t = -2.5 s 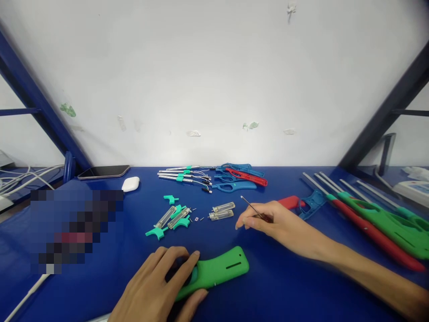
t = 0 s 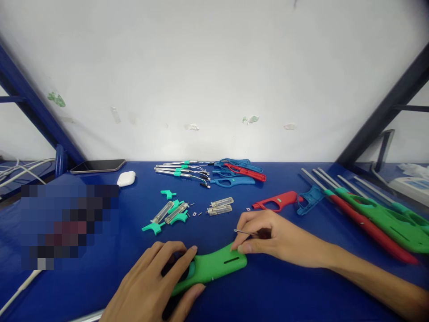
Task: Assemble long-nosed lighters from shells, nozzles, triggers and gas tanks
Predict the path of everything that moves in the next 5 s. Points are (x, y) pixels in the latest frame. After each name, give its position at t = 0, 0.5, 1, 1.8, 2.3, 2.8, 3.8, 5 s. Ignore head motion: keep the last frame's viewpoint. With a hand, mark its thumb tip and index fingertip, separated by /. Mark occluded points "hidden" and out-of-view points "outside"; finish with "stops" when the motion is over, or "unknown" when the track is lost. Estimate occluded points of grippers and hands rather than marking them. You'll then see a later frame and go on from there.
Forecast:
screwdriver with red and clear handle: (264, 234) (259, 212) (269, 208) (265, 221) (264, 220) (254, 224) (256, 230) (254, 225)
right hand: (236, 251)/(231, 252) (246, 206)/(245, 211) (250, 218)/(245, 223) (243, 238)/(248, 243) (243, 235)/(249, 243) (242, 243)/(236, 192) (249, 233)/(239, 216) (253, 224)/(241, 209)

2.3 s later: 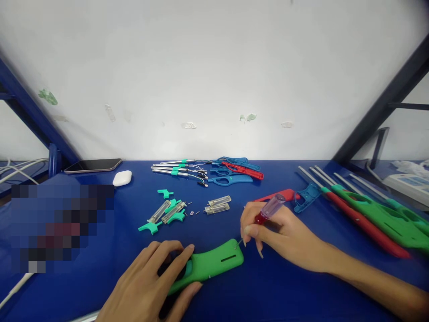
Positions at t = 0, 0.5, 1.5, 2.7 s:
screwdriver with red and clear handle: (261, 218) (251, 223) (253, 229) (250, 223)
right hand: (240, 233)/(247, 242) (239, 242)/(233, 191) (246, 232)/(236, 215) (250, 223)/(237, 208)

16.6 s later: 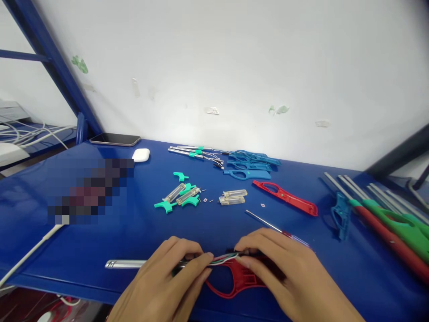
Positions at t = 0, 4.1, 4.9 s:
mint green trigger: (190, 201) (192, 200) (213, 243)
left hand: (198, 269)/(213, 257) (184, 197)/(182, 201) unknown

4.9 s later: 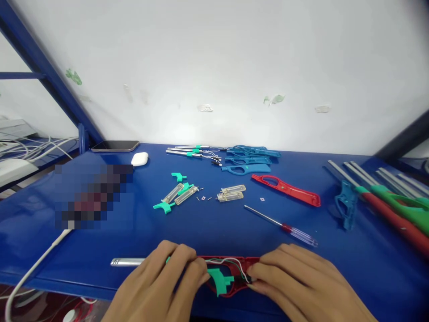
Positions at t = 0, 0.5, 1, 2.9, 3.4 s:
mint green trigger: (210, 240) (230, 278) (231, 275) (231, 271) hidden
right hand: (273, 293)/(254, 283) (272, 291)/(258, 286) (273, 291)/(253, 280) (275, 291)/(248, 277) (263, 293)/(247, 278)

